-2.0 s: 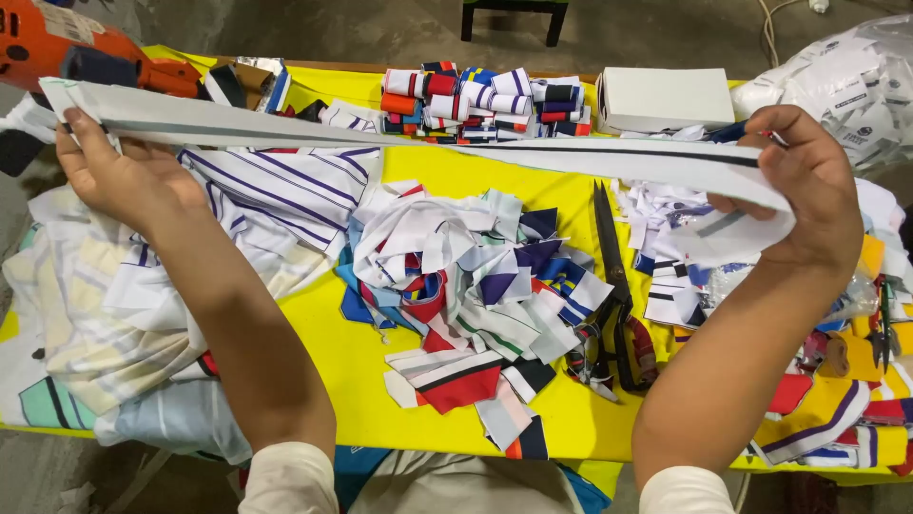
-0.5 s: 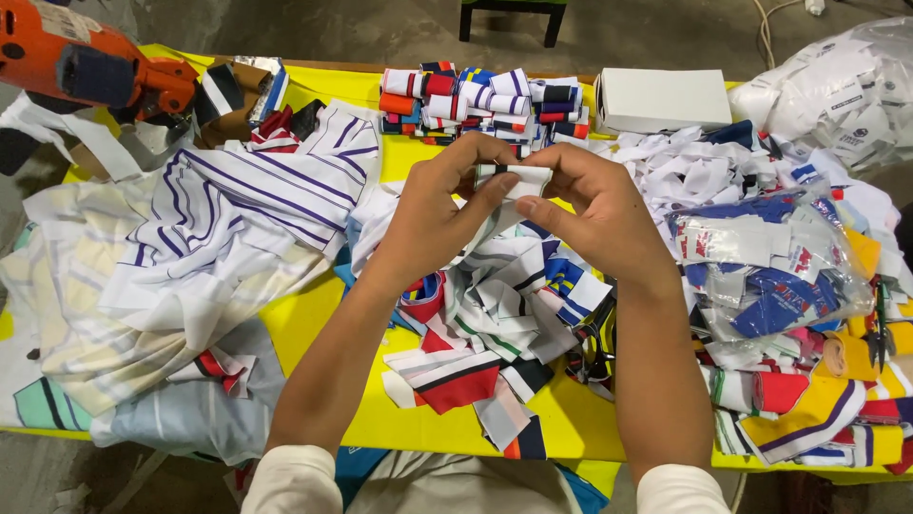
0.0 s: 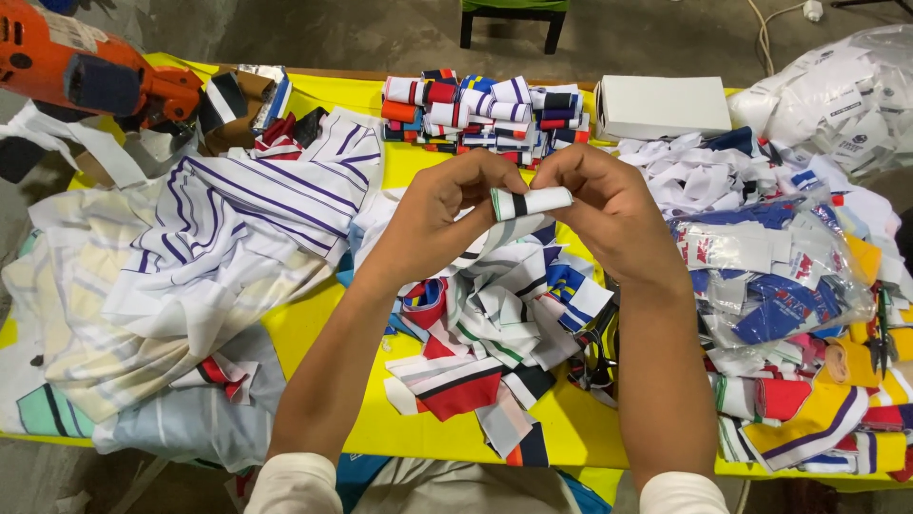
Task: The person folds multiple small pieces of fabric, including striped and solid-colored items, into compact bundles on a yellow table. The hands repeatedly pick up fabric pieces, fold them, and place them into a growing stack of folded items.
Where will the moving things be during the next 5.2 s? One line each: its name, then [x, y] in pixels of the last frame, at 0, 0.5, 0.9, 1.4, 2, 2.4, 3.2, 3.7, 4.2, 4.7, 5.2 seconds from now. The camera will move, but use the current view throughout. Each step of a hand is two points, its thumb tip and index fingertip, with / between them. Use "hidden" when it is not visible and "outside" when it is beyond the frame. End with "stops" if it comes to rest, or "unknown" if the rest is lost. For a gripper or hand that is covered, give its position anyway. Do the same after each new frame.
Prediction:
white fabric strip with black stripe: [525, 206] [527, 189] [511, 211] [514, 209] [515, 204] [550, 188] [625, 240] [537, 259] [530, 259] [531, 255] [535, 252]
left hand: [505, 204]/[525, 186] [519, 196]/[528, 158] [498, 177]/[511, 161] [505, 171]/[509, 143] [514, 177]/[514, 147] [538, 215]/[529, 187] [425, 241]/[435, 185] [515, 242]/[525, 190] [509, 223]/[521, 200] [515, 215]/[525, 185] [516, 205]/[528, 181]
right hand: [542, 205]/[530, 184] [533, 193]/[535, 164] [523, 184]/[521, 178] [522, 173]/[515, 171] [524, 166]/[517, 162] [614, 137]/[608, 127] [854, 127]/[864, 117] [546, 221]/[531, 211] [533, 223]/[519, 207] [538, 216]/[527, 192] [543, 205]/[530, 177]

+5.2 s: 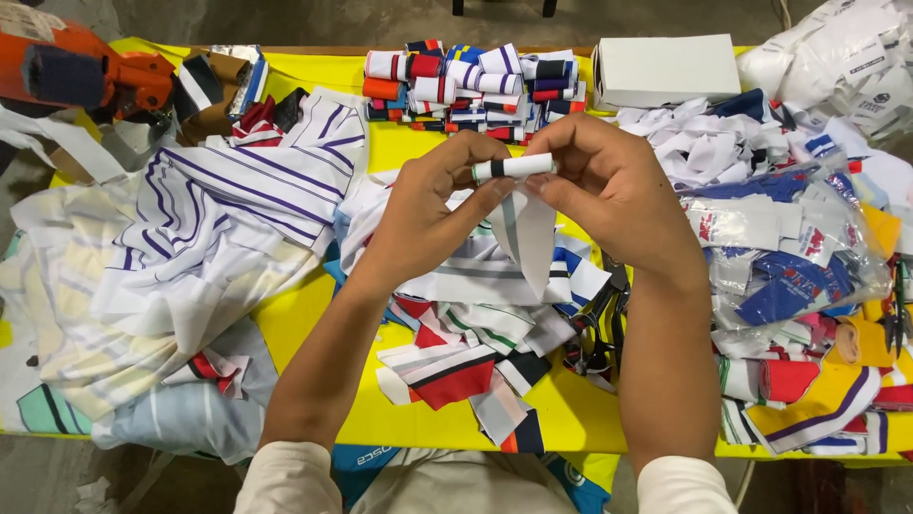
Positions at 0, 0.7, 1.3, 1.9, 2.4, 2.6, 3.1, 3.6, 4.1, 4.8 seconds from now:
white fabric strip with black stripe: [526, 236] [529, 230] [519, 221] [491, 183] [450, 188] [447, 141] [404, 128] [414, 137] [393, 174] [509, 177]
left hand: [504, 185]/[517, 158] [498, 185]/[518, 163] [508, 175]/[512, 143] [428, 113]/[425, 99] [279, 60]/[280, 67] [241, 59]/[245, 63] [110, 73]/[115, 67] [94, 86]/[89, 85] [103, 75]/[94, 66] [511, 183]/[510, 168]
right hand: [534, 184]/[519, 153] [546, 179]/[528, 161] [524, 167]/[525, 141] [490, 175]/[474, 167] [512, 236]/[492, 231] [532, 180]/[505, 164] [615, 191]/[606, 173] [723, 160]/[715, 140] [687, 149]/[682, 182] [513, 179]/[513, 163]

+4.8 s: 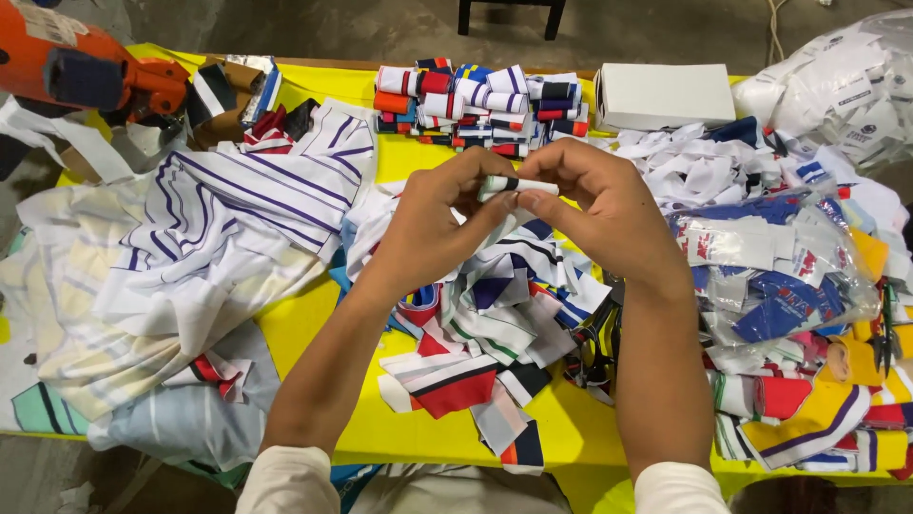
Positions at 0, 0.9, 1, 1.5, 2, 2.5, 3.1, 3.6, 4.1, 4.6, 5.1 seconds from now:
white fabric strip with black stripe: [516, 194] [516, 199] [512, 196] [517, 207] [508, 211] [568, 167] [601, 179] [646, 249] [529, 264] [481, 172] [442, 145]
left hand: [519, 200]/[518, 186] [515, 199]/[517, 173] [506, 193]/[512, 169] [501, 204]/[521, 191] [503, 191]/[511, 158] [536, 218]/[527, 192] [400, 214]/[400, 186] [489, 230]/[495, 178] [493, 189]/[489, 175] [316, 78]/[290, 72] [178, 78]/[165, 92]
right hand: [520, 196]/[521, 180] [528, 184]/[528, 175] [523, 191]/[521, 172] [540, 199]/[528, 184] [530, 200]/[523, 168] [653, 107]/[667, 101] [908, 131]/[900, 117] [711, 114]/[735, 103] [495, 208]/[494, 178] [506, 200]/[518, 207] [583, 175]/[574, 156]

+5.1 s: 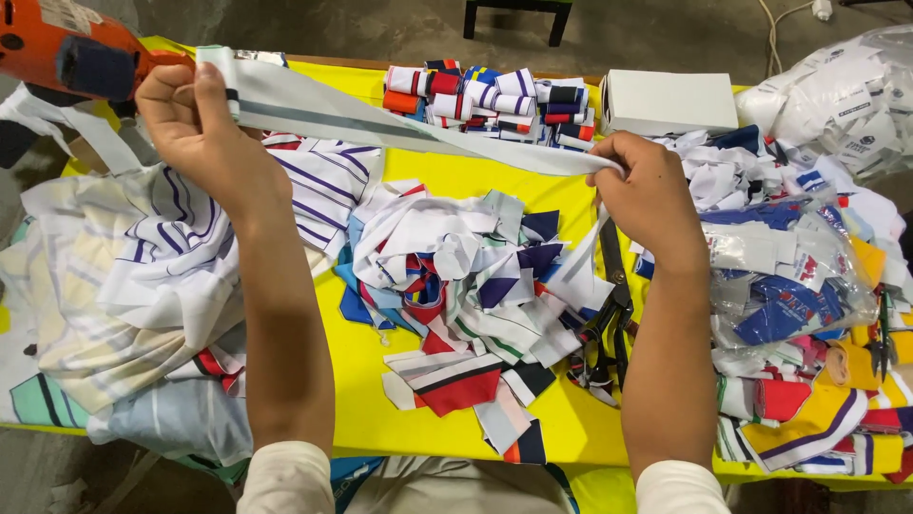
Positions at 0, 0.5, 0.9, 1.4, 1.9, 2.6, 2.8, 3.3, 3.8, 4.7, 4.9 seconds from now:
white fabric strip with black stripe: [456, 143] [420, 123] [464, 133] [411, 199] [509, 208] [524, 196] [525, 200] [528, 208] [522, 218] [448, 221] [461, 217]
left hand: [200, 69]/[187, 83] [106, 95]/[96, 108] [130, 81]/[126, 94] [306, 70]/[284, 58] [521, 220]/[528, 196] [516, 192]/[525, 161] [512, 188]/[524, 164] [517, 190]/[538, 161] [513, 176]/[522, 154] [452, 152]/[449, 140] [462, 151]/[454, 144]
right hand: [593, 176]/[583, 157] [727, 155]/[697, 138] [753, 161]/[745, 150] [732, 154]/[736, 164] [520, 219]/[504, 192] [544, 186]/[537, 165] [549, 176]/[543, 159] [547, 194]/[541, 164] [544, 189]/[545, 161] [452, 230]/[456, 165] [471, 212]/[491, 183]

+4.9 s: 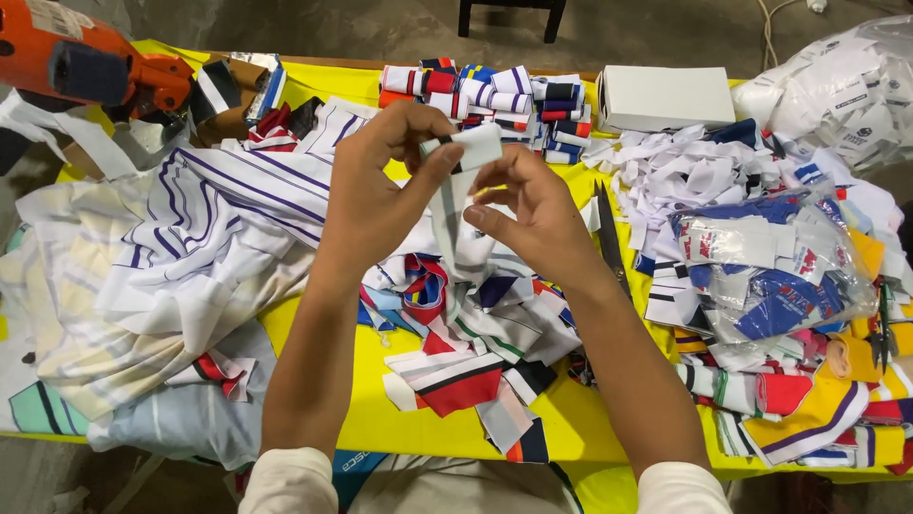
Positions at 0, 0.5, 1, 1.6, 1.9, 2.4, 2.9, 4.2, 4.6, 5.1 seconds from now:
white fabric strip with black stripe: [456, 214] [468, 175] [439, 160] [402, 141] [391, 128] [479, 244] [527, 258] [609, 215] [535, 218] [511, 213]
left hand: [457, 147]/[448, 139] [416, 111]/[406, 106] [272, 63]/[267, 64] [83, 85]/[76, 72] [65, 95]/[54, 83] [449, 189]/[451, 177] [527, 226]/[539, 206] [433, 240]/[427, 174] [525, 197]/[521, 153] [494, 168]/[507, 155]
right hand: [467, 209]/[487, 179] [481, 201]/[463, 176] [534, 231]/[558, 244] [672, 209]/[662, 176] [690, 175]/[701, 149] [595, 183]/[591, 145] [533, 229]/[519, 205] [844, 106]/[863, 101] [552, 180]/[549, 165] [532, 184]/[520, 172]

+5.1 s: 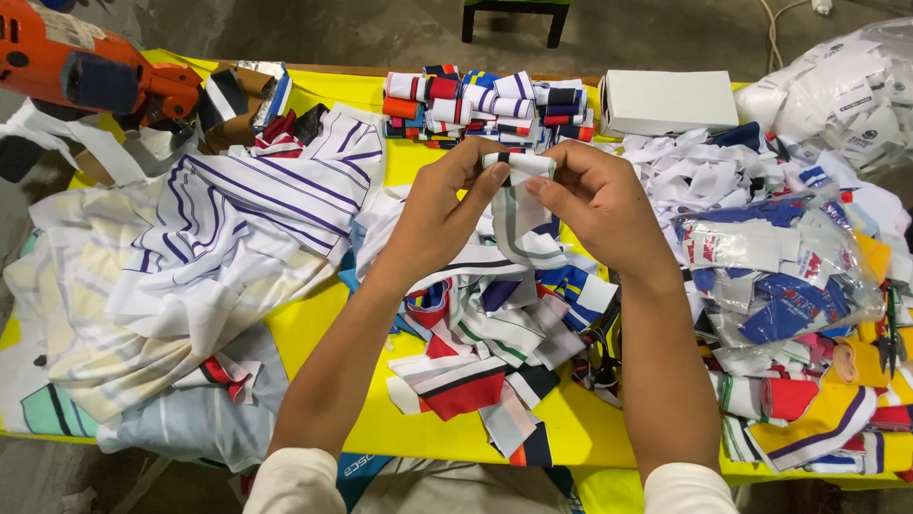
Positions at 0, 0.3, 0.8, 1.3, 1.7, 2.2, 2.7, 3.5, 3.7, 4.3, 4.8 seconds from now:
white fabric strip with black stripe: [516, 217] [519, 219] [515, 219] [508, 220] [510, 221] [522, 221] [531, 230] [521, 226] [524, 223] [522, 219] [461, 175]
left hand: [499, 173]/[512, 160] [500, 168]/[517, 151] [496, 163]/[510, 149] [509, 174]/[521, 152] [505, 183]/[521, 157] [501, 191]/[519, 163] [519, 195]/[541, 164] [509, 182]/[518, 160] [511, 190]/[523, 164] [512, 185]/[521, 158] [330, 81]/[320, 77]
right hand: [536, 188]/[525, 177] [536, 191]/[525, 175] [531, 187]/[523, 165] [535, 165]/[520, 122] [530, 190]/[517, 160] [541, 184]/[528, 162] [540, 194]/[538, 173] [523, 195]/[514, 180] [534, 186]/[525, 165] [528, 192]/[530, 150] [496, 217]/[503, 223]

